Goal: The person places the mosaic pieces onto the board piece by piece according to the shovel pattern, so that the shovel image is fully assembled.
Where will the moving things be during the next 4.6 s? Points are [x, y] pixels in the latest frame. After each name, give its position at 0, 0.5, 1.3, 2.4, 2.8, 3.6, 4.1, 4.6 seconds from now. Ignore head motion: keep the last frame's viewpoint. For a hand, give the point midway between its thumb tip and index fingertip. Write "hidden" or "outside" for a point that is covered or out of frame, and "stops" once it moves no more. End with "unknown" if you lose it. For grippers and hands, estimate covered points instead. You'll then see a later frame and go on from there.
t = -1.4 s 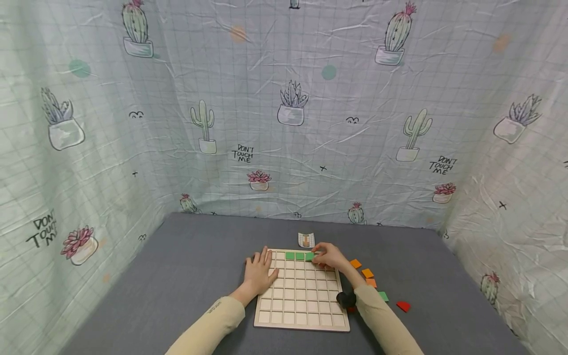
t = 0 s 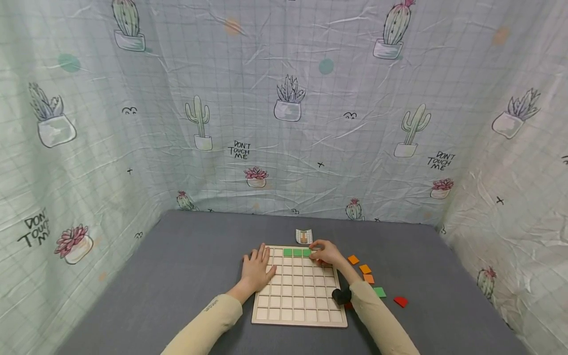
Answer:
right hand: [308, 253] [308, 253] [311, 254] [327, 265] [336, 270] [356, 269] [362, 264] [359, 259]

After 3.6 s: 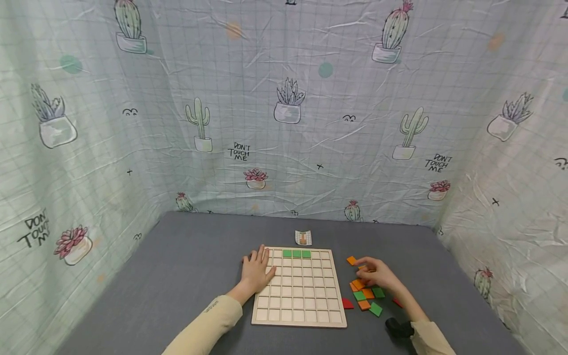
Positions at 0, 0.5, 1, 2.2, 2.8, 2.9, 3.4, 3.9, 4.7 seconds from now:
right hand: [354, 270] [361, 265] [357, 260] stops

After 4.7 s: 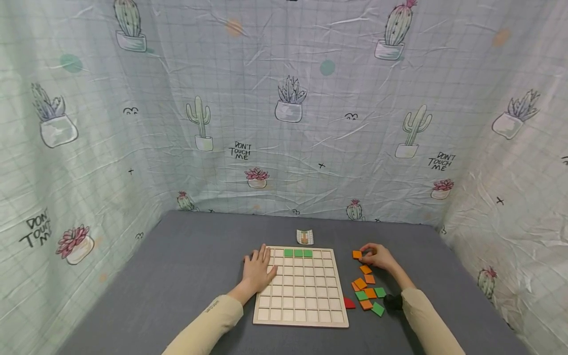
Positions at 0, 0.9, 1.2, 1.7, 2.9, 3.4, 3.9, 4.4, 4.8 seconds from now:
orange square mosaic tile: [357, 254] [359, 255] [357, 257] [350, 262] [322, 267] [310, 267] [304, 267] [301, 262] [298, 261]
right hand: [359, 258] [360, 259] [359, 261] [352, 266] [323, 270] [311, 269] [304, 269] [301, 265] [300, 263]

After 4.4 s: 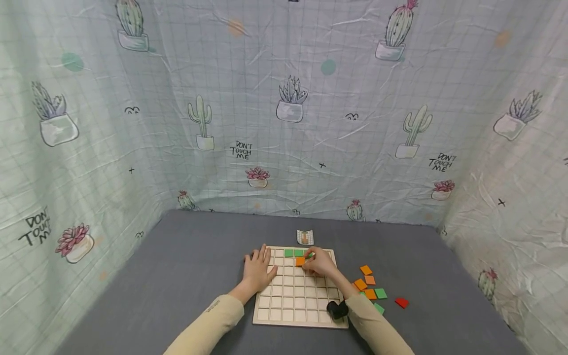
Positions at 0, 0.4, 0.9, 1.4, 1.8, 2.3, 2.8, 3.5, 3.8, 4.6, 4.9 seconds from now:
right hand: [301, 264] [300, 263] [300, 262] [300, 262] [307, 261] [332, 260] [356, 264] [367, 271] stops

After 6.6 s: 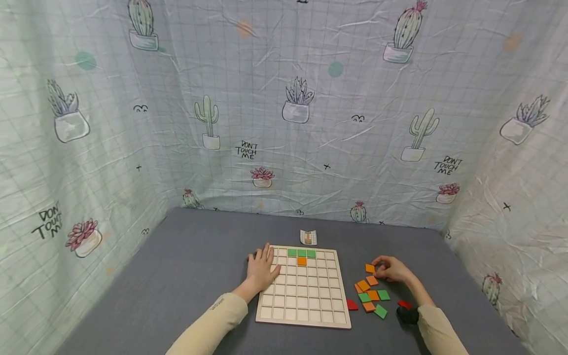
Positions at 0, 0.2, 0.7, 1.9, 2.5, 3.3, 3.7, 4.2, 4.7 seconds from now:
orange square mosaic tile: [370, 268] [371, 268] [372, 268] [366, 268] [360, 271] [346, 275] [337, 275] [326, 275] [317, 271]
right hand: [372, 272] [372, 272] [374, 271] [367, 271] [361, 273] [347, 278] [339, 277] [326, 278] [317, 275]

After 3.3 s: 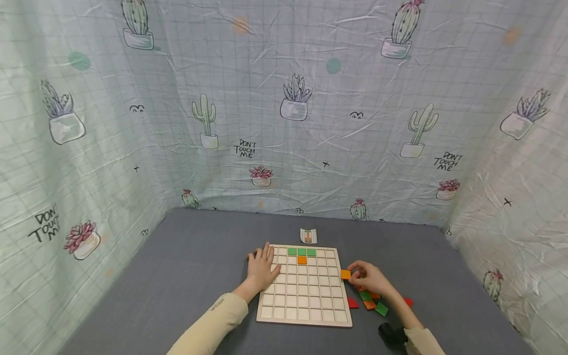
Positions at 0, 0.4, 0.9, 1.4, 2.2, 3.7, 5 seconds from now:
orange square mosaic tile: [346, 274] [337, 274] [325, 274] [317, 271] [306, 269] [303, 268] [302, 269]
right hand: [347, 277] [339, 276] [326, 277] [317, 274] [307, 272] [304, 272] [309, 271]

